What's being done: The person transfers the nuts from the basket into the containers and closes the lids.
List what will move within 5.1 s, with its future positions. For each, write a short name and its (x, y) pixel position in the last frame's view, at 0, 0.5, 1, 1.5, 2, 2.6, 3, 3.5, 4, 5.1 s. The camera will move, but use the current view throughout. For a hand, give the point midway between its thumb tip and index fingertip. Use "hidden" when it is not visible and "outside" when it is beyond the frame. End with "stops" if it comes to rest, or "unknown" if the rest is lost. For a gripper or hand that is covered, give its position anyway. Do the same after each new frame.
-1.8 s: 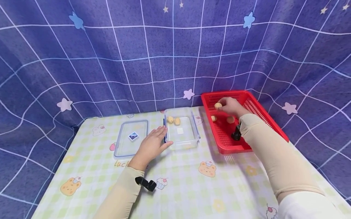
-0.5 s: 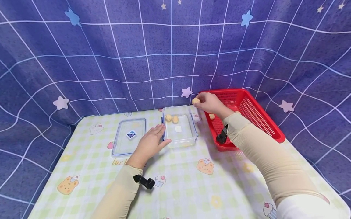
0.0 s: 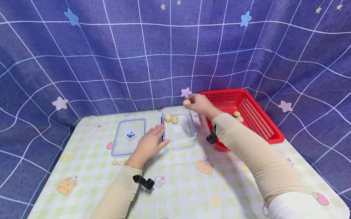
round tan nut: (187, 103) (181, 106) (180, 109) (178, 113) hidden hidden hidden hidden (181, 121) (181, 121)
right hand: (182, 103) (178, 107) (177, 112) (177, 114) (177, 117) (176, 120) (177, 120) (173, 118) (178, 111) (220, 99)

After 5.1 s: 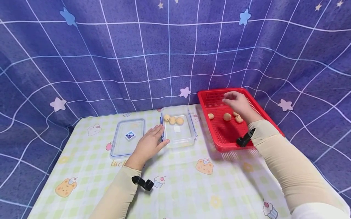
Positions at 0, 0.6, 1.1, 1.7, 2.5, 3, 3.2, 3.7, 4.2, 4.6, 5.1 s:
round tan nut: (236, 114) (236, 114) (236, 114) (236, 114) (234, 113) (234, 106) (232, 103) (229, 98) (224, 95) (217, 94) (207, 93)
right hand: (219, 98) (230, 101) (232, 104) (232, 109) (230, 113) (230, 107) (228, 103) (224, 98) (219, 94) (212, 94) (202, 92)

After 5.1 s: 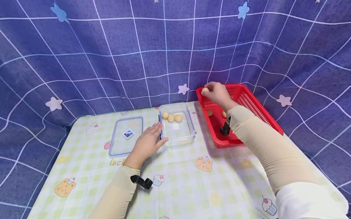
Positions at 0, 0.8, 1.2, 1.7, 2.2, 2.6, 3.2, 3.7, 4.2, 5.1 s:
round tan nut: (205, 91) (186, 94) (177, 100) (173, 108) (170, 115) (168, 119) (167, 123) stops
right hand: (200, 90) (181, 94) (172, 100) (167, 108) (165, 115) (164, 120) (163, 123) (162, 123) (163, 121) (183, 93)

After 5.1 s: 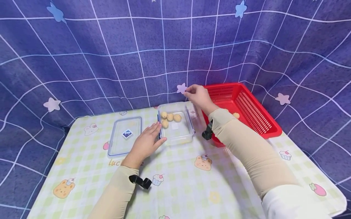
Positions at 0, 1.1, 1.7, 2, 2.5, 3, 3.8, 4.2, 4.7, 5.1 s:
round tan nut: (208, 112) (208, 112) (208, 112) (207, 111) (207, 108) (208, 105) (207, 98) (204, 98) (197, 99) (196, 97)
right hand: (182, 93) (203, 100) (202, 110) (203, 114) (203, 110) (205, 106) (203, 98) (199, 98) (193, 99) (191, 97)

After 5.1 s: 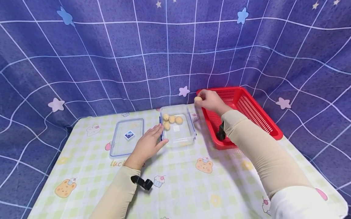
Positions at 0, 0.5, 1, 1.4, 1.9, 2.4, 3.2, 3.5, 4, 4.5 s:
round tan nut: (198, 100) (192, 98) (186, 100) (181, 102) (177, 106) (175, 112) (171, 119) (172, 121) (172, 123) (172, 124)
right hand: (193, 100) (188, 99) (181, 100) (177, 103) (174, 107) (170, 112) (168, 120) (169, 122) (170, 124) (169, 125)

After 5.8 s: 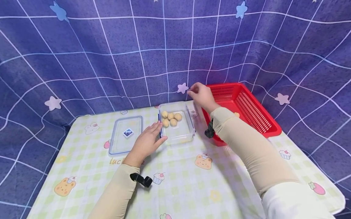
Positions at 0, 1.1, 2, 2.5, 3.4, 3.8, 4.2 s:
round tan nut: (225, 112) (225, 112) (224, 112) (224, 111) (221, 99) (217, 94) (211, 91)
right hand: (186, 91) (212, 96) (219, 109) (220, 113) (217, 100) (212, 96) (207, 91)

